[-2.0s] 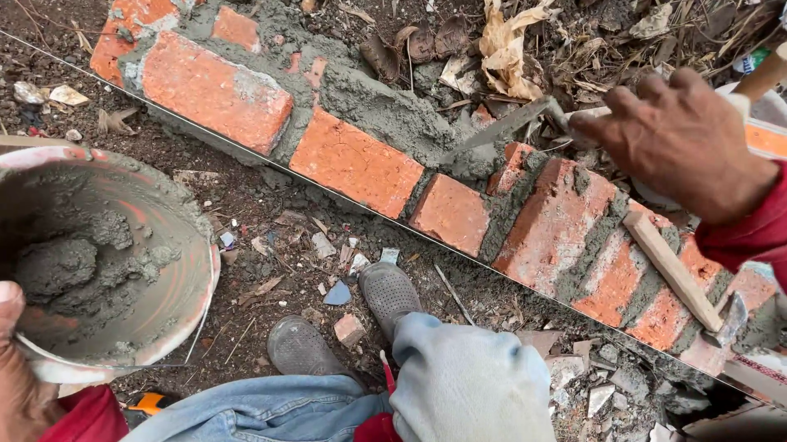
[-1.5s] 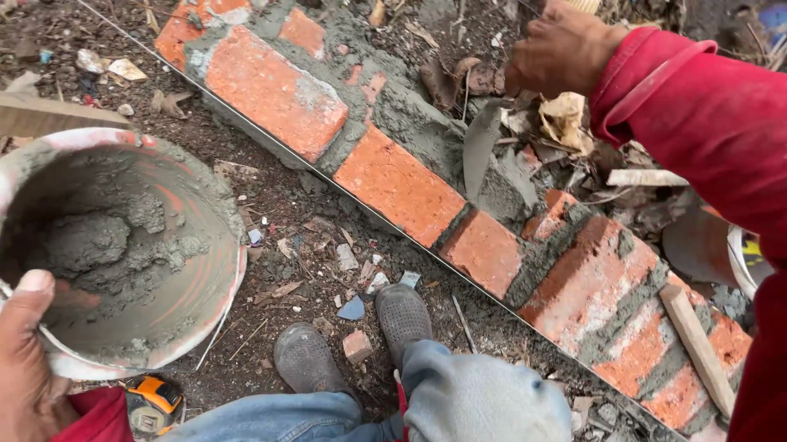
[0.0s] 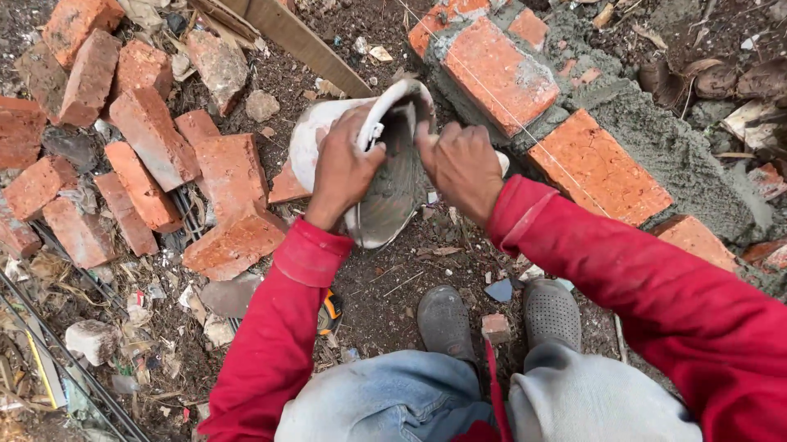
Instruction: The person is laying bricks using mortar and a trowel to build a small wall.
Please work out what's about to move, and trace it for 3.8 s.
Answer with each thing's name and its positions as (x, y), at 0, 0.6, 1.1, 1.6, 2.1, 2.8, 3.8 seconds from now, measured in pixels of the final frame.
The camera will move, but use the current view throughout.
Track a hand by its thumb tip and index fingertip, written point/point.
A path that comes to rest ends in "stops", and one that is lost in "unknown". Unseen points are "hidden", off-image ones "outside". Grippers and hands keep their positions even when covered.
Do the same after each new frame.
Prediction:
trowel with wooden handle: (424, 147) (437, 200) (709, 99) (618, 68) (441, 138) (422, 186) outside
white mortar bucket: (366, 160) (379, 132) (368, 133) (384, 114) (394, 125) (398, 136) hidden
left hand: (381, 149)/(376, 107) (371, 96)/(367, 77) (359, 84)/(356, 64) (345, 84)/(341, 65) (344, 109)/(339, 83) (372, 117)/(366, 84) unknown
right hand: (443, 158)/(430, 132) (455, 238)/(452, 231) (675, 182)/(718, 140) (629, 157)/(656, 102) (462, 162)/(441, 134) (442, 220)/(439, 219) outside

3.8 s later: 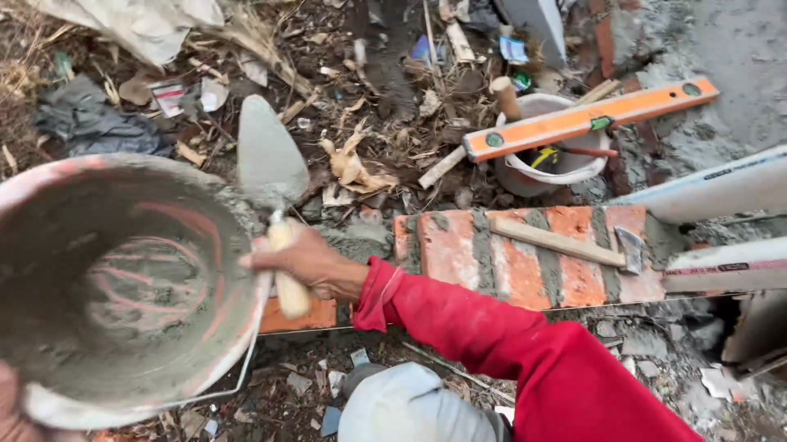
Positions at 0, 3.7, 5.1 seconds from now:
trowel with wooden handle: (275, 196) hidden outside

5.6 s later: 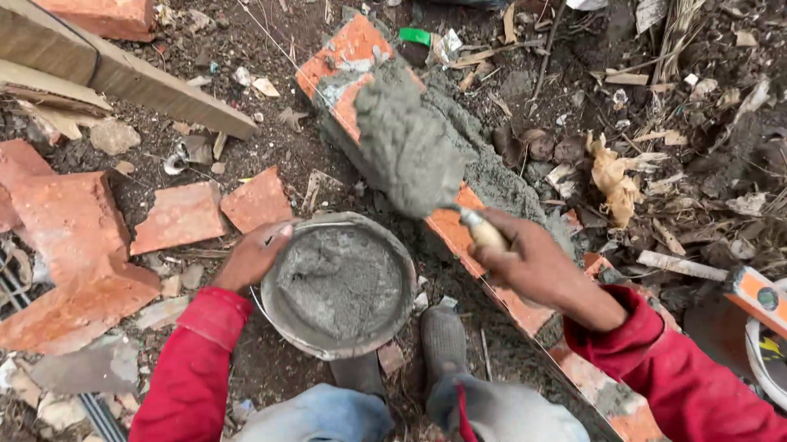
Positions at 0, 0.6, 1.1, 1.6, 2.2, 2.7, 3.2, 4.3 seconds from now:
trowel with wooden handle: (443, 190) (445, 123) (383, 271) (366, 277) (386, 310) stops
gray mortar-coated bucket: (338, 285) (341, 298) (356, 269) (325, 298) stops
chipped red brick: (76, 309) (76, 309) (76, 309) (76, 309) (52, 342) outside (539, 213) (520, 239)
left hand: (289, 230)/(292, 221) (304, 235)/(307, 236) (306, 207)/(306, 213) (250, 226)/(245, 215) (146, 304)/(111, 291) (236, 232)/(181, 196) (345, 206)/(338, 172) (485, 224)/(513, 197)
right hand: (475, 262)/(462, 234) (460, 167)/(462, 141) (420, 315)/(412, 286) (399, 330)/(383, 295) (341, 316)/(320, 269) (286, 260)/(266, 200) (521, 251)/(547, 187) (507, 266)/(517, 217)

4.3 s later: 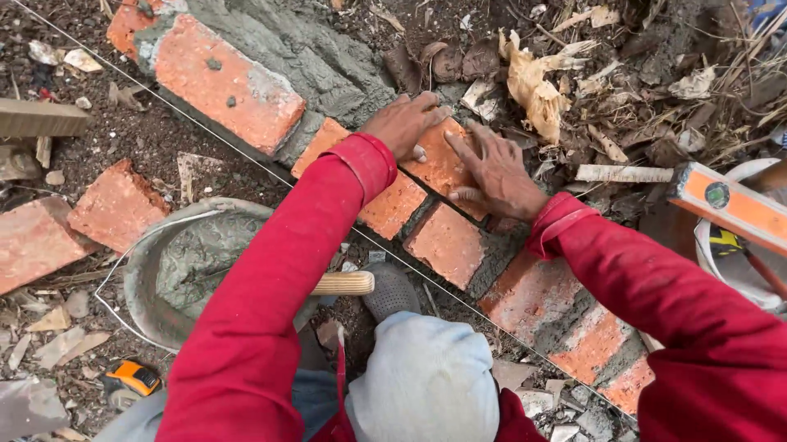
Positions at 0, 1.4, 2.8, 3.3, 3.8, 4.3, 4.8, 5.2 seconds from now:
chipped red brick: (445, 162) (379, 245) (439, 250) stops
whole orange-red brick: hidden hidden (381, 267) (373, 157) (347, 159) (333, 162) (337, 172) (338, 170)
left hand: (418, 152)/(444, 109) outside (282, 283)/(288, 211) (236, 216)/(261, 177) (244, 242)/(219, 209) (269, 231)/(241, 188) (274, 227)/(248, 185) (273, 229)/(248, 187)
right hand: (449, 197)/(449, 134) (381, 226)/(393, 182) (518, 198)/(408, 197) (357, 253)/(377, 141) (345, 214)/(349, 141) (332, 210)/(336, 157) (343, 180)/(342, 132) (320, 181)/(315, 138)

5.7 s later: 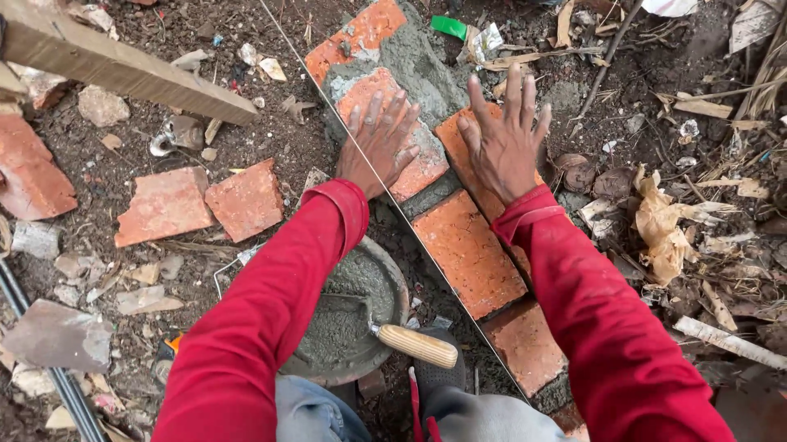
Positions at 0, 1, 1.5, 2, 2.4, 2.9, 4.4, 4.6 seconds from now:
trowel with wooden handle: (379, 329) (379, 329) (379, 329) (373, 259) (326, 244) (309, 229) (453, 407) (535, 402)
gray mortar-coated bucket: (338, 313) (338, 313) (338, 313) (338, 313) (298, 272) (169, 343) hidden hidden
whole orange-red brick: (486, 153) (475, 138) stops
left hand: (417, 150)/(416, 106) (124, 77)/(103, 70) unknown
right hand: (463, 120)/(472, 81) (533, 141)/(549, 95) (573, 198)/(596, 154) (383, 299)/(391, 268) (357, 293)/(368, 262) (328, 288)/(335, 288) outside outside

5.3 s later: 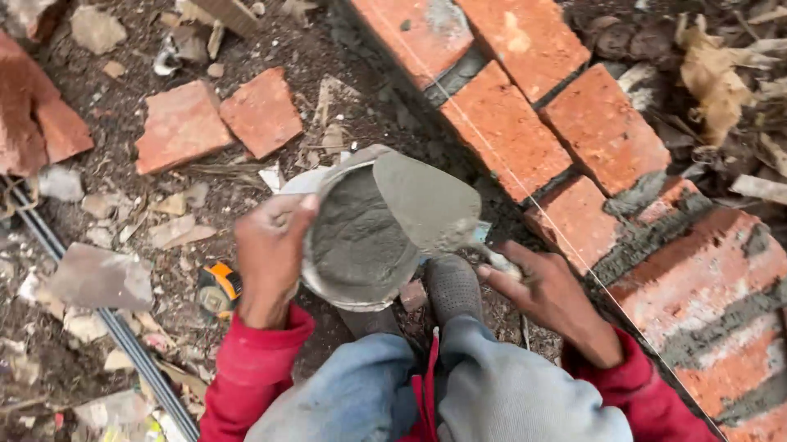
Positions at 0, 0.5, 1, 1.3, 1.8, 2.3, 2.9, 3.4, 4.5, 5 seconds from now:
trowel with wooden handle: (445, 219) (339, 147) (315, 219) (312, 218) (545, 206) (556, 215) (345, 137) (301, 203) (380, 150) (331, 222)
gray mortar-coated bucket: (357, 233) (227, 191) (254, 161) (243, 163) (276, 170) (277, 153) (257, 147) (253, 142) (295, 165) (330, 164)
left hand: (308, 209)/(309, 207) (165, 172)/(163, 159) (231, 120)/(237, 88) (240, 86)/(258, 61) (321, 81)/(334, 83) (323, 63)/(336, 53) (242, 93)/(257, 62) (251, 71)/(267, 60) (327, 105)/(336, 91) (361, 92)/(368, 81)
right hand: (488, 277)/(497, 264) (377, 199)/(375, 169) (308, 237)/(323, 235) (315, 262)/(329, 252) (509, 245)/(504, 228) (562, 241)/(540, 236) (357, 201)/(358, 178) (332, 248)/(332, 212) (405, 198)/(407, 178) (330, 252)/(339, 222)

